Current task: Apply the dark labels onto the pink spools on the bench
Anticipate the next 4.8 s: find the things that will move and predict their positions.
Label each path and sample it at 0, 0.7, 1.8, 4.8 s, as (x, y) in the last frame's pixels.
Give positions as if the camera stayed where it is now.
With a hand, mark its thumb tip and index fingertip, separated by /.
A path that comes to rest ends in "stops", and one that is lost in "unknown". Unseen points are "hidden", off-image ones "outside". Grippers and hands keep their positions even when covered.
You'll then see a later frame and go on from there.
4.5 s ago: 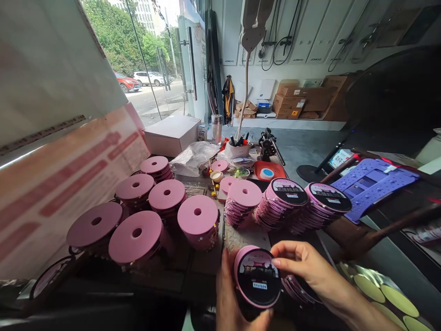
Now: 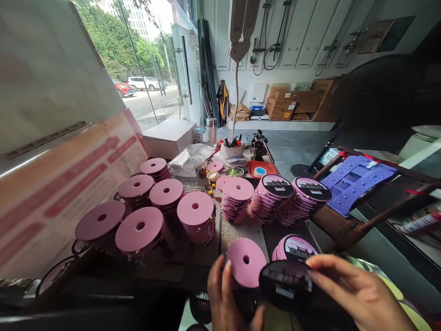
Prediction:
dark round label: (287, 284) (234, 276) (231, 279) (310, 261)
pink spool: (246, 261) (236, 275) (233, 278) (309, 262)
label backing sheet: (224, 314) (224, 314) (224, 314) outside
left hand: (251, 299)/(228, 271) (228, 298)/(200, 258) (236, 302)/(200, 262) outside/(261, 306)
right hand: (307, 275)/(305, 272) (246, 263)/(248, 259) (240, 261)/(243, 261) (279, 325)/(273, 311)

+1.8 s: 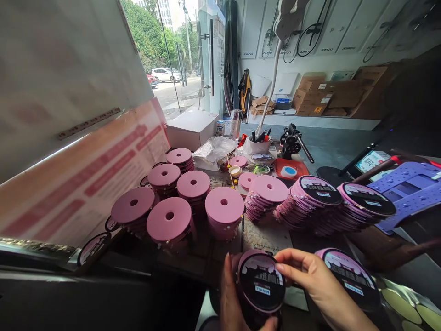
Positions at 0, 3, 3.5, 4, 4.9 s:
dark round label: (261, 281) (361, 280) stops
pink spool: (260, 279) (359, 280) stops
dark round label: hidden (283, 328) outside (271, 294) (260, 286)
label backing sheet: (241, 318) outside outside (281, 329) (281, 329)
left hand: (264, 305)/(226, 256) outside/(283, 310) outside/(267, 304) unknown
right hand: (273, 265)/(275, 265) outside/(296, 319) outside/(292, 329) (291, 283)/(290, 278) (276, 274)/(276, 270)

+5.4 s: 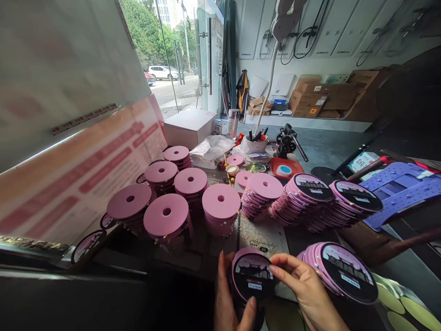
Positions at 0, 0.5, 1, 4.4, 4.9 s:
dark round label: (254, 278) (253, 279) (252, 278) (358, 274) (358, 274)
pink spool: (253, 275) (251, 274) (251, 273) (356, 275) (356, 275)
left hand: (249, 296)/(221, 256) (248, 295)/(221, 257) (248, 295)/(230, 260) unknown
right hand: (270, 266)/(270, 264) (268, 267)/(268, 264) (267, 267)/(266, 265) (277, 272)/(275, 266) (266, 265)/(264, 262)

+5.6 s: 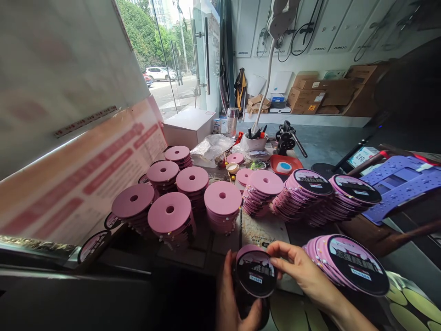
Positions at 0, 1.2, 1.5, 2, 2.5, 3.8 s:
left hand: (255, 293)/(229, 255) (250, 294)/(229, 256) (248, 293)/(228, 256) (245, 289)/(229, 256) (245, 285)/(229, 255) (254, 296)/(234, 252)
right hand: (267, 258)/(266, 258) (267, 259)/(266, 257) (267, 258)/(266, 256) (267, 259)/(266, 257) (267, 258)/(265, 256) (277, 262)/(264, 252)

